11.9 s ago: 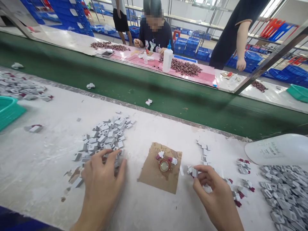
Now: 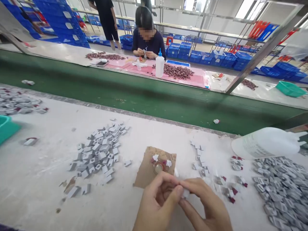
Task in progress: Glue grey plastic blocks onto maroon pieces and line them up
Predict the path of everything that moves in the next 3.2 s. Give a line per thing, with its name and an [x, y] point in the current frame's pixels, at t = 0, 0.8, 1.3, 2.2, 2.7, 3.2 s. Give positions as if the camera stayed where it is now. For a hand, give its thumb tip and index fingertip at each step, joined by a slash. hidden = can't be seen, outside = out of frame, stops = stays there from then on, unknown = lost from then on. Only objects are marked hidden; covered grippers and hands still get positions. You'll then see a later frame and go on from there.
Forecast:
maroon piece with grey end: [185, 193] [177, 179] [162, 174] [165, 173] [168, 171] [165, 174]
small grey plastic block: [128, 163] [127, 164] [138, 168] [143, 167] [156, 172] [157, 175]
left hand: [183, 185]/[178, 188] [125, 166]/[127, 162] [140, 169]/[141, 165] [150, 168]/[150, 164] [166, 170]/[169, 166] [167, 173]/[169, 169]
right hand: [181, 202]/[179, 189] [183, 176]/[181, 170] [168, 173]/[164, 170] [172, 171]/[170, 166] [176, 168]/[173, 163] [170, 172]/[167, 167]

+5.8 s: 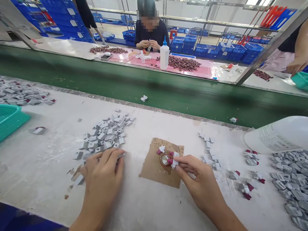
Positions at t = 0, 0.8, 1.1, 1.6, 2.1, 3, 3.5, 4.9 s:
maroon piece with grey end: [172, 162] [171, 163] [181, 156] [184, 157] [182, 151] [118, 91] stops
small grey plastic block: [120, 155] [135, 162] [143, 156] [177, 154] [181, 147] [115, 92] stops
maroon piece with grey end: hidden hidden hidden hidden hidden [191, 179] hidden [174, 159]
small grey plastic block: hidden hidden hidden hidden hidden hidden [115, 146] [166, 156]
left hand: [121, 157]/[126, 155] [140, 163]/[138, 158] [146, 160]/[142, 154] [178, 156]/[180, 152] [181, 148]/[182, 148] [153, 137]/[157, 131] [115, 146]/[117, 147] [174, 158]/[176, 155]
right hand: [177, 166]/[170, 160] [176, 166]/[169, 161] [184, 158]/[179, 153] [188, 158]/[182, 152] [184, 149]/[178, 144] [191, 185]/[187, 178] unknown

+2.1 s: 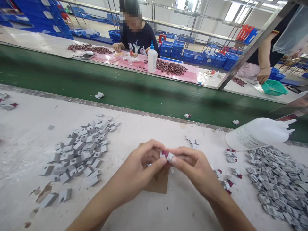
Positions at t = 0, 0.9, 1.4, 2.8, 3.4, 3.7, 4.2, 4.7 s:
maroon piece with grey end: [169, 156] [98, 96] stops
small grey plastic block: [163, 155] [95, 98] stops
maroon piece with grey end: hidden [174, 186] hidden [151, 172] [156, 169] [163, 116] [161, 107] [146, 106]
small grey plastic block: hidden hidden [95, 156] [146, 167] [156, 166] [157, 116] [150, 111] [143, 106]
maroon piece with grey end: [235, 122] [235, 122] [235, 122] [235, 122] [235, 122] [188, 112] [177, 139] [181, 189]
left hand: [167, 154]/[168, 154] [140, 144]/[143, 137] [95, 157]/[99, 157] [159, 165]/[162, 162] [164, 166]/[169, 162] [162, 118]/[162, 117] [162, 109]/[157, 106] [108, 153]/[123, 150]
right hand: [170, 154]/[164, 150] [178, 190]/[175, 183] unknown

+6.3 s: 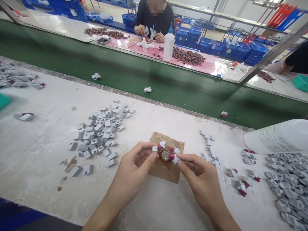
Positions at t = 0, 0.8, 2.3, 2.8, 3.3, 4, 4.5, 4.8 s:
maroon piece with grey end: [174, 158] [182, 157] [176, 90] stops
small grey plastic block: [155, 149] [177, 156] [173, 92] stops
maroon piece with grey end: hidden hidden [191, 173] [186, 160] [171, 159] [186, 155] [184, 159] [184, 131]
small grey plastic block: hidden hidden hidden [145, 155] [151, 156] [175, 153] [178, 156] [180, 130]
left hand: [159, 151]/[160, 147] [176, 157]/[179, 153] [117, 129]/[118, 128] [148, 156]/[151, 154] [154, 159]/[154, 155] [180, 156]/[181, 150] [182, 158]/[187, 161] [182, 131]/[185, 131]
right hand: [177, 160]/[174, 157] [181, 158]/[179, 156] [196, 178]/[190, 176] [189, 165]/[185, 161] [177, 163]/[170, 161] [190, 157]/[188, 153] [187, 162]/[183, 159] [196, 127]/[191, 125]

